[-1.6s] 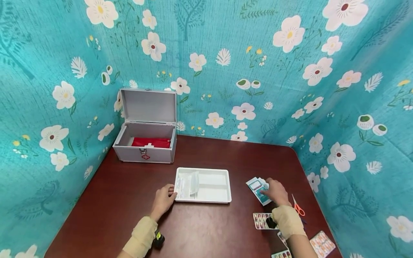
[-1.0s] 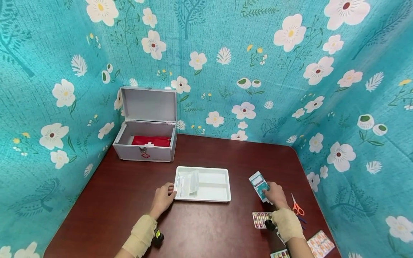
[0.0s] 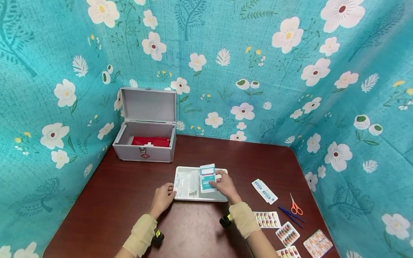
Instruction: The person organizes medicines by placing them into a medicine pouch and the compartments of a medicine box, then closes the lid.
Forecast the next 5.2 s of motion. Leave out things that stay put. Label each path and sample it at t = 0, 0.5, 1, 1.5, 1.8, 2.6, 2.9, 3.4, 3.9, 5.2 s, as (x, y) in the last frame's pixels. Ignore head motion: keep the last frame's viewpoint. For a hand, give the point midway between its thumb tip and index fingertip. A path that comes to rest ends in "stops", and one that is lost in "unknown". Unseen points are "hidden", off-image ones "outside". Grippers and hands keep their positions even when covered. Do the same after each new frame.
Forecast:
teal and white packet: (208, 178) (188, 182) (184, 184) stops
white and blue adhesive bandage strip: (263, 191) (263, 191) (263, 191) (263, 191) (263, 191) (263, 191) (263, 190) (261, 188) (262, 181) (237, 173)
right hand: (215, 179) (197, 179) (192, 187) (188, 192) (188, 192) (241, 175) (266, 186) (265, 189) (266, 182) (243, 172)

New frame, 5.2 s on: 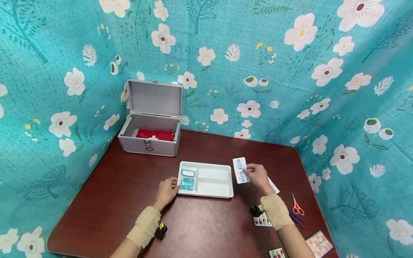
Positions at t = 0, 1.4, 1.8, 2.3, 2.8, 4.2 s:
white and blue adhesive bandage strip: (241, 171) (192, 179) stops
white and blue adhesive bandage strip: (272, 186) (272, 186) (272, 186) (266, 178) (269, 183) (217, 176)
right hand: (247, 170) (197, 177) (215, 175) (267, 175) (274, 185) (224, 176)

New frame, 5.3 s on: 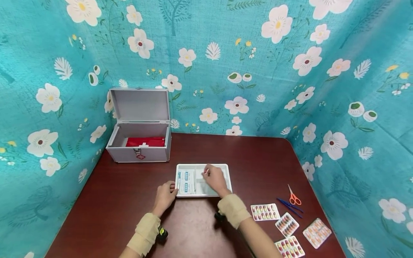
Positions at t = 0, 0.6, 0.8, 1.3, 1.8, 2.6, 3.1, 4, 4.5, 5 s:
orange-handled scissors: (293, 196) (292, 195) (292, 195) (292, 190) (269, 174) (222, 169) (217, 171) stops
blue plastic tweezers: (290, 206) (290, 206) (290, 206) (290, 206) (290, 206) (290, 206) (290, 206) (290, 206) (288, 202) (285, 194)
right hand: (208, 174) (289, 189) (297, 195) (298, 193) (273, 174) (225, 170) (223, 169) (291, 194) (295, 208) (293, 201)

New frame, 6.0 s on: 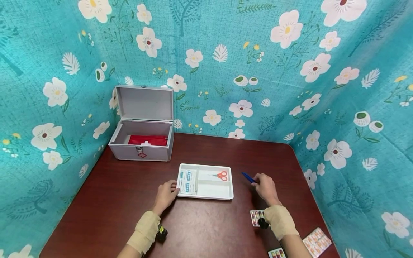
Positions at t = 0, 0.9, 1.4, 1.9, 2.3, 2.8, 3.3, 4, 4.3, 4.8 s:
blue plastic tweezers: (249, 178) (217, 172) (214, 177) stops
long blister pack of red-yellow capsules: (260, 219) (260, 219) (260, 219) (260, 219) (266, 216) (261, 212) (243, 199) (216, 188) (212, 189) (212, 189)
right hand: (256, 183) (224, 175) (226, 174) (266, 204) (267, 215) (264, 209) (245, 194) (222, 184) (217, 185) (217, 186)

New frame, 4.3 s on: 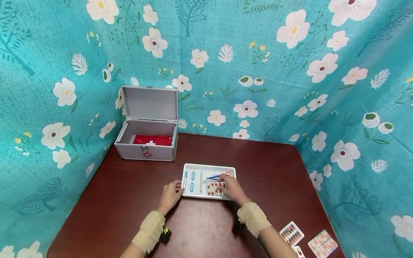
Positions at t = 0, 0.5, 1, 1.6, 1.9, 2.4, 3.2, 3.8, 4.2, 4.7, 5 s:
small blister pack of dark capsules: (292, 234) (292, 234) (292, 234) (292, 232) (292, 233) (284, 207) (247, 184) (219, 187) stops
right hand: (222, 186) (221, 186) (264, 195) (295, 231) (297, 229) (288, 203) (251, 182) (223, 183) (228, 182) (275, 215) (292, 247)

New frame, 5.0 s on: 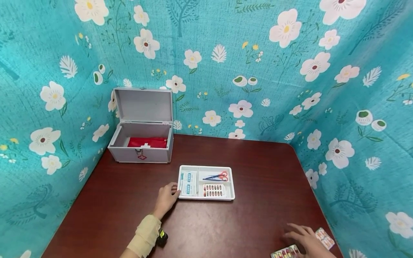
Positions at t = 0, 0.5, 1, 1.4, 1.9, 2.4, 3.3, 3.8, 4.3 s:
large blister pack of pink-yellow capsules: (286, 253) (284, 253) (280, 250) (263, 222) (238, 200) (217, 189) stops
right hand: (289, 246) (287, 252) (284, 246) (269, 218) (243, 196) (224, 185) (253, 191) (315, 230) unknown

